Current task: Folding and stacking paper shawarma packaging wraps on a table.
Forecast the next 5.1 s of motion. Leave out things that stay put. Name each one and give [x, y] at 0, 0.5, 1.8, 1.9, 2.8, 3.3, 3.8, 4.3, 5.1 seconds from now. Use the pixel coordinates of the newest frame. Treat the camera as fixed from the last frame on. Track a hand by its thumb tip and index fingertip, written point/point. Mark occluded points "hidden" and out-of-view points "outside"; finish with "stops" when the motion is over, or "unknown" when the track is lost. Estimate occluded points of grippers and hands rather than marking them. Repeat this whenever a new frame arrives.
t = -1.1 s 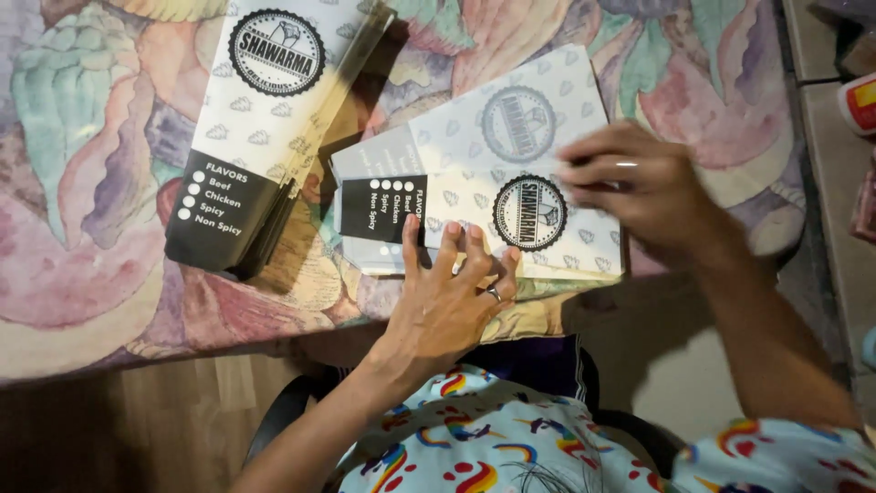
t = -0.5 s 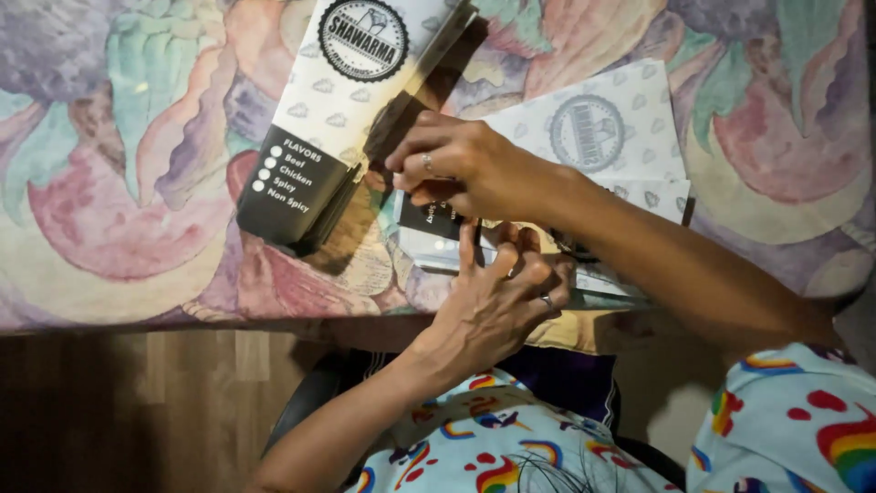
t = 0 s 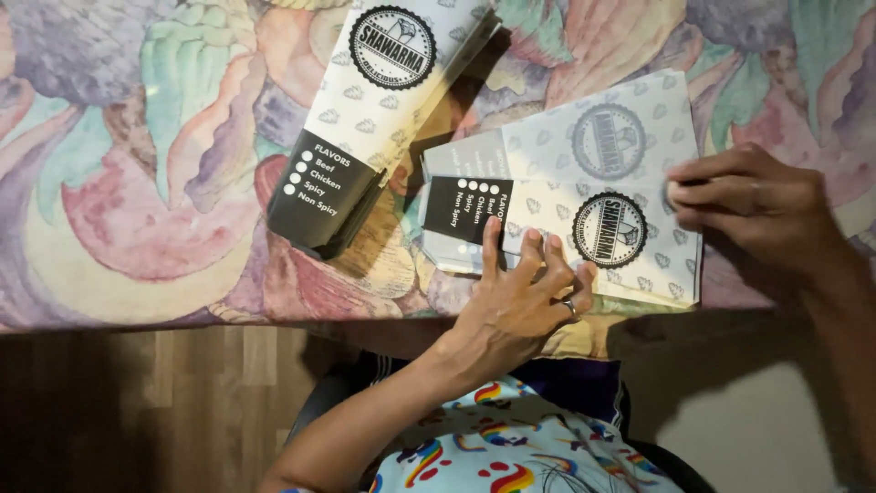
folded shawarma paper wrap: [561, 230] [561, 248] [619, 161] [487, 89] [377, 144] stops
unfolded shawarma paper wrap: [568, 157] [568, 157] [568, 157] [568, 157] [568, 157] [590, 212] [576, 213] stops
left hand: [560, 289]/[586, 268] [550, 299]/[585, 270] [463, 107]/[479, 93] [372, 42]/[407, 20] [484, 164]/[442, 103] [511, 279]/[494, 275] [458, 277]/[437, 197] [454, 279]/[440, 197] [452, 280]/[443, 201]
right hand: [674, 227]/[672, 205] [519, 201]/[496, 195] [760, 233]/[766, 224] [760, 234]/[766, 225] [660, 288]/[680, 270] [648, 299]/[677, 274] [658, 302]/[709, 248] [654, 299]/[702, 240] [657, 297]/[697, 244]

